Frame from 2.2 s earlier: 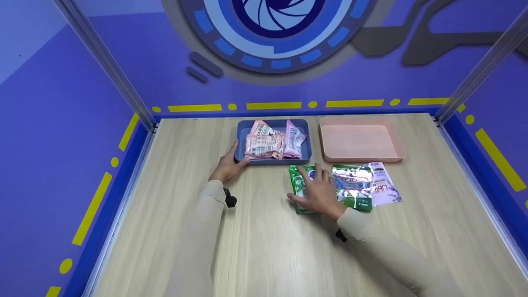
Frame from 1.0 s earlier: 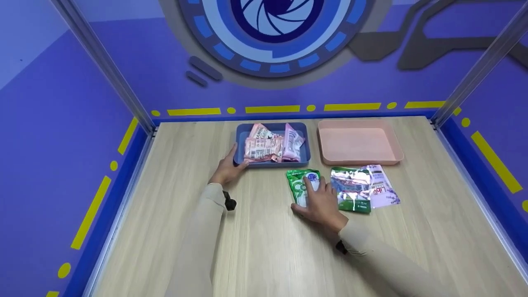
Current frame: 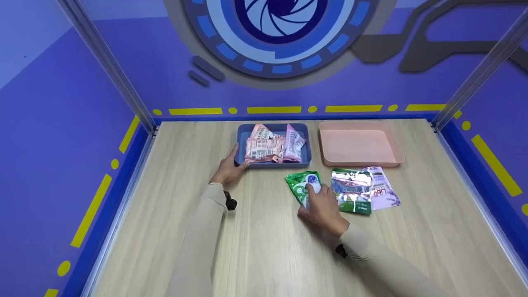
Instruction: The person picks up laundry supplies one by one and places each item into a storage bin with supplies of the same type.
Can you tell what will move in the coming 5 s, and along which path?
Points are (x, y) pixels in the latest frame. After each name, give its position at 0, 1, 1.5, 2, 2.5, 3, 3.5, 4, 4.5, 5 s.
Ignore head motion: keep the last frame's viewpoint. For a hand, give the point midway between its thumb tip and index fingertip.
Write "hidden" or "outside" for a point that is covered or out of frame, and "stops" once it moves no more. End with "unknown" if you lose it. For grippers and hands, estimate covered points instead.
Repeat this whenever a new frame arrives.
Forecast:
green and white detergent pouch: (306, 190) (304, 188) (303, 188) (301, 188) (300, 189) (299, 186) (298, 185) (295, 177) (291, 169) (287, 160)
right hand: (307, 199) (308, 199) (310, 198) (311, 197) (314, 198) (314, 196) (315, 195) (312, 188) (308, 182) (304, 173)

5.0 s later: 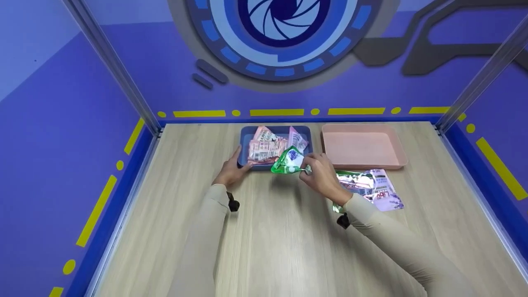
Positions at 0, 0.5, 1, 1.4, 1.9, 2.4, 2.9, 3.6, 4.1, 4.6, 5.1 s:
green and white detergent pouch: (290, 162) (281, 156) (276, 151) (271, 148) (264, 145) (259, 145) (256, 146) (251, 149) stops
right hand: (306, 174) (299, 168) (293, 163) (285, 159) (278, 155) (274, 151) (268, 151) (267, 152) (266, 154) stops

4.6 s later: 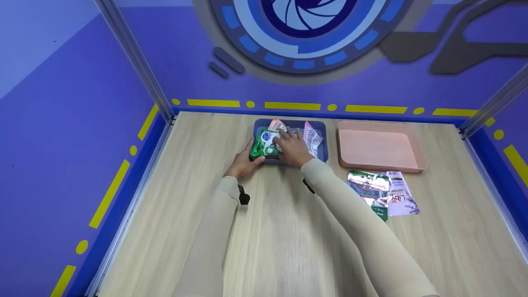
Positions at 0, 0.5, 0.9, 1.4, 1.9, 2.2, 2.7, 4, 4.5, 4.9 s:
left hand: (261, 150) (261, 150) (261, 150) (261, 150) (265, 146) (279, 145) (310, 152) (347, 156) stops
right hand: (280, 152) (278, 152) (275, 149) (290, 149) (322, 155) (335, 165) (354, 175) (386, 187) (396, 192) (404, 198)

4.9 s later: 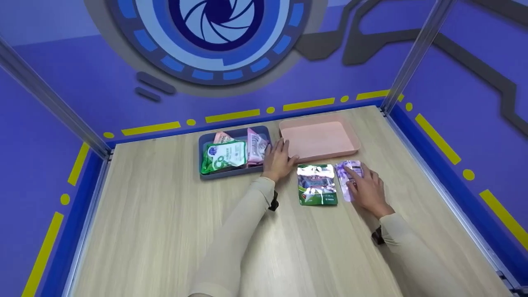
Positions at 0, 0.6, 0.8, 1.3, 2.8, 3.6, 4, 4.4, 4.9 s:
lavender detergent pouch: (351, 181) (356, 185) (356, 185) (356, 185) (356, 182) (358, 179) (358, 172) (356, 165) (351, 157)
right hand: (348, 178) (349, 185) (349, 186) (349, 186) (353, 183) (354, 180) (354, 175) (354, 169) (350, 162)

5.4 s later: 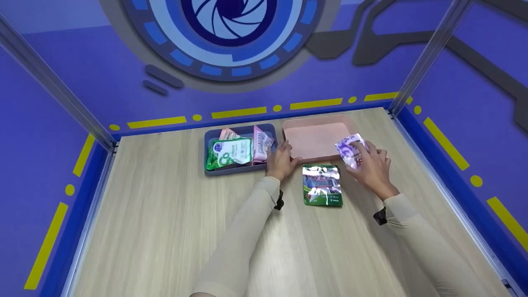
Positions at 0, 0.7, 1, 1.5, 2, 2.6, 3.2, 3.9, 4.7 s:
lavender detergent pouch: (352, 151) (341, 144) (335, 140) (324, 134) (315, 132) (310, 131) (306, 133) (307, 138) (307, 140)
right hand: (351, 158) (341, 150) (335, 146) (325, 140) (317, 138) (311, 136) (308, 138) (309, 144) (309, 145)

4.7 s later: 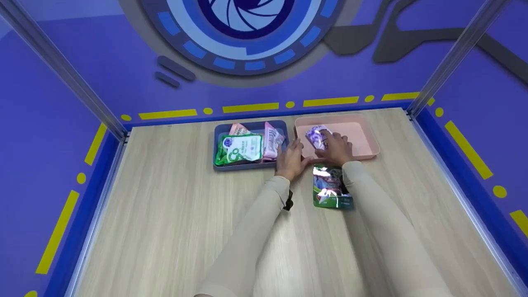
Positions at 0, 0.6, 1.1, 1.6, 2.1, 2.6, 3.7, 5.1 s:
right hand: (322, 145) (327, 141) (333, 153) (327, 177) (325, 184) (325, 187) (329, 192) (334, 194)

